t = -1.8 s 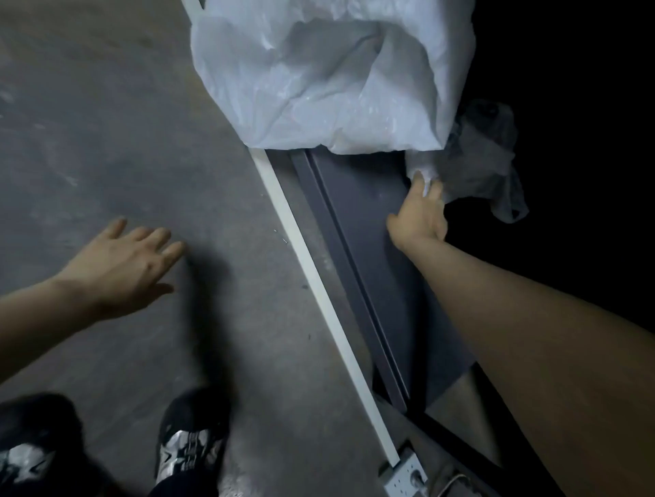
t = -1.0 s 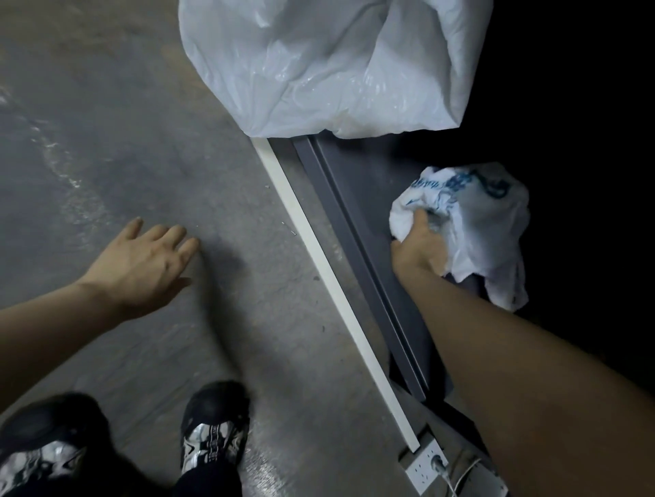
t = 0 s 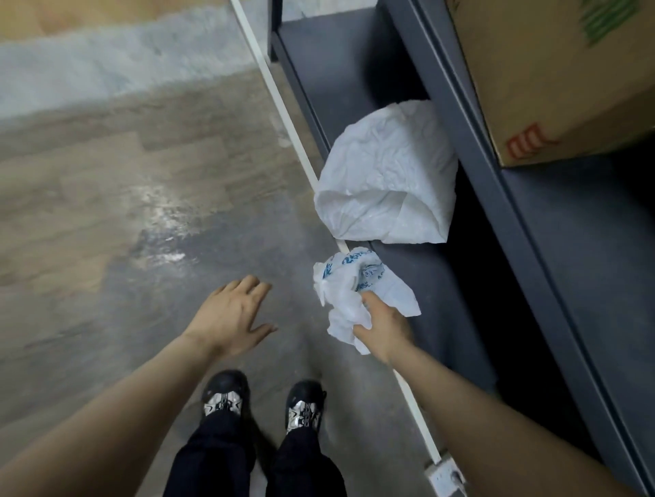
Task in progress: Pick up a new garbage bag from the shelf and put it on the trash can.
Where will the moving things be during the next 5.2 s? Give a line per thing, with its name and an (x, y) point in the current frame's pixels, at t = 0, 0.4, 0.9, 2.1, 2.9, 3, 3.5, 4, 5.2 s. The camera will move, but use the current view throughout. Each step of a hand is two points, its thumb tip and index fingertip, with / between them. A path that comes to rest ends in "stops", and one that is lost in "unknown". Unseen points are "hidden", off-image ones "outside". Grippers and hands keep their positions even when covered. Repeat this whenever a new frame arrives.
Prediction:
white plastic bag with blue print: (358, 292) (268, 253) hidden hidden hidden hidden hidden outside hidden
left hand: (281, 324)/(271, 282) (161, 336)/(145, 263) unknown
right hand: (356, 325)/(356, 306) (289, 312)/(288, 290) unknown

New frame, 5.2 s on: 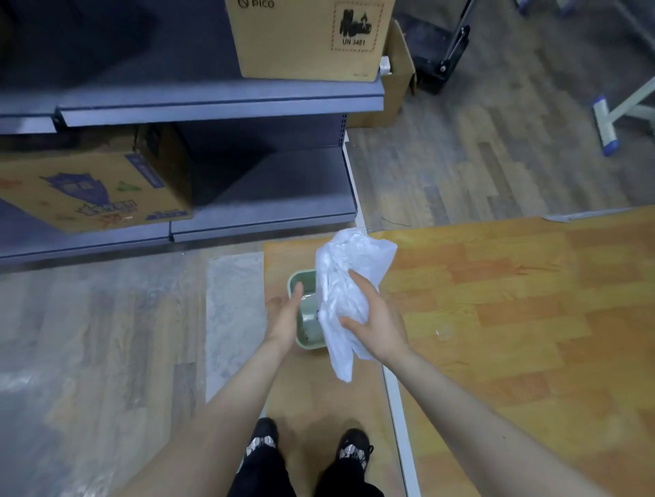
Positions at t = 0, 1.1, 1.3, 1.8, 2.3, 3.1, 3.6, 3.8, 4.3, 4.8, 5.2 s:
white plastic bag with blue print: (348, 287) (365, 281) (348, 282) (389, 329) (392, 300) (378, 313) (393, 354) (363, 354) (287, 311) (336, 297) (319, 342)
left hand: (306, 281)/(297, 296) (226, 263)/(204, 270) (261, 245)/(253, 262) (372, 316)/(343, 271) (340, 326)/(278, 321) (279, 306)/(241, 226) (228, 305)/(292, 288) (197, 313)/(233, 287) (133, 329)/(138, 272) (249, 333)/(239, 236) (159, 318)/(171, 256)
right hand: (345, 300)/(344, 277) (460, 259)/(510, 228) (352, 345)/(384, 219) (433, 283)/(409, 272) (438, 315)/(381, 291) (413, 414)/(386, 356) (515, 296)/(466, 256) (499, 312)/(462, 267) (516, 290)/(463, 259) (427, 312)/(413, 220) (488, 288)/(473, 268)

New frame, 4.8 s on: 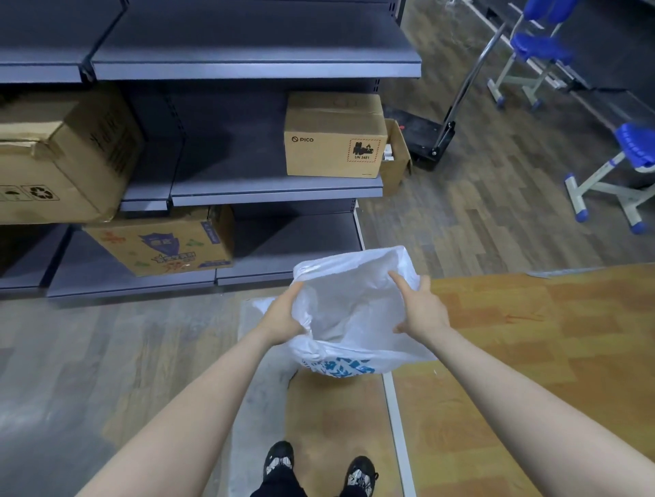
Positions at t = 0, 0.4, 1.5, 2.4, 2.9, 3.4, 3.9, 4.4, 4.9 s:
white plastic bag with blue print: (350, 316) (340, 340) (353, 363) (350, 314) (345, 327) (350, 343) (347, 332) (336, 329) (337, 330)
left hand: (305, 332)/(299, 281) (258, 322)/(260, 291) (288, 344)/(293, 335) (314, 315)/(313, 302) (311, 333)/(318, 303) (327, 337)/(328, 309) (315, 314)/(318, 297) (304, 318)/(317, 308) (306, 320)/(318, 309)
right hand: (400, 326)/(392, 275) (432, 313)/(428, 303) (403, 340)/(407, 313) (416, 333)/(402, 315) (389, 337)/(374, 309) (359, 336)/(356, 313) (398, 320)/(409, 315) (349, 354)/(350, 355) (378, 348)/(384, 319)

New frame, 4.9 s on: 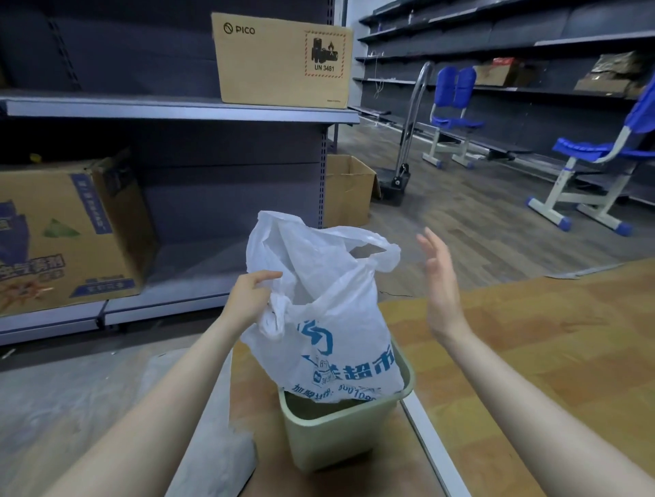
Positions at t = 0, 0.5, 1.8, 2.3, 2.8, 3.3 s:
white plastic bag with blue print: (322, 313) (330, 318) (342, 326) (340, 345) (338, 362) (338, 373)
left hand: (256, 294)/(280, 275) (262, 316)/(259, 320) (340, 397)/(332, 362) (314, 365)/(279, 376) (301, 420)/(288, 382) (299, 422)/(293, 348)
right hand: (429, 255)/(417, 231) (369, 362)/(354, 336) (368, 364)/(375, 355) (387, 370)/(393, 377) (403, 417)/(414, 358) (396, 414)/(378, 343)

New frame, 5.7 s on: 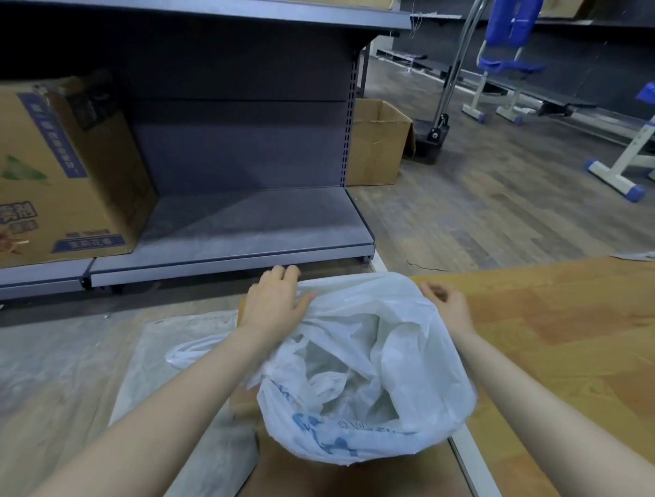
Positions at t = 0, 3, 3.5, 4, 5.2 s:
white plastic bag with blue print: (360, 367) (358, 343) (356, 338) (356, 341) (356, 368)
light green trash can: (360, 395) (312, 374) (308, 375) (304, 379) (308, 419)
left hand: (313, 287)/(297, 278) (273, 411)/(269, 388) (278, 416)/(272, 391) (275, 413)/(268, 387) (306, 401)/(283, 374)
right hand: (419, 290)/(416, 288) (290, 357)/(295, 356) (316, 373)/(318, 348) (358, 374)/(347, 348) (343, 345)/(317, 327)

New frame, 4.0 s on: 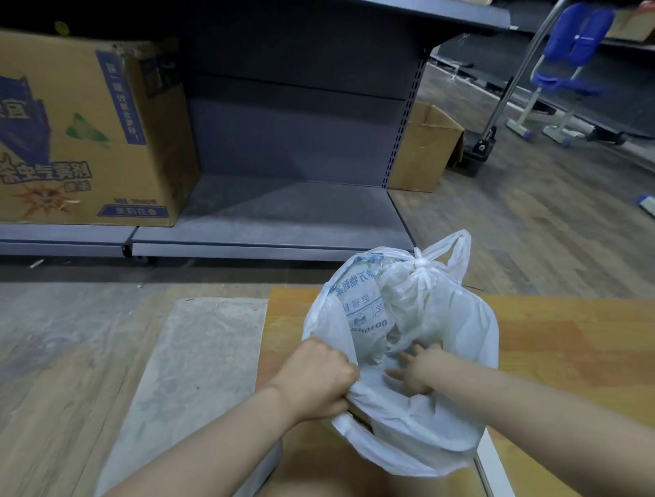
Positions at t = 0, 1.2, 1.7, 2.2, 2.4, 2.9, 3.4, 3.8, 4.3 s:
white plastic bag with blue print: (404, 354) (412, 385) (409, 350) (414, 379) (420, 382) (420, 384) (416, 373) (428, 383) (409, 371)
light green trash can: (394, 400) (392, 434) (391, 395) (392, 407) (390, 415) (383, 427) (402, 425) (393, 474) (376, 460)
left hand: (318, 418)/(317, 391) (357, 413)/(334, 380) (359, 403)/(348, 362) (365, 417)/(340, 370) (370, 388)/(355, 339) (351, 326)/(347, 281) (419, 492)/(389, 460) (429, 446)/(376, 430) (382, 427)/(346, 405)
right hand: (398, 388)/(385, 357) (398, 358)/(368, 334) unknown

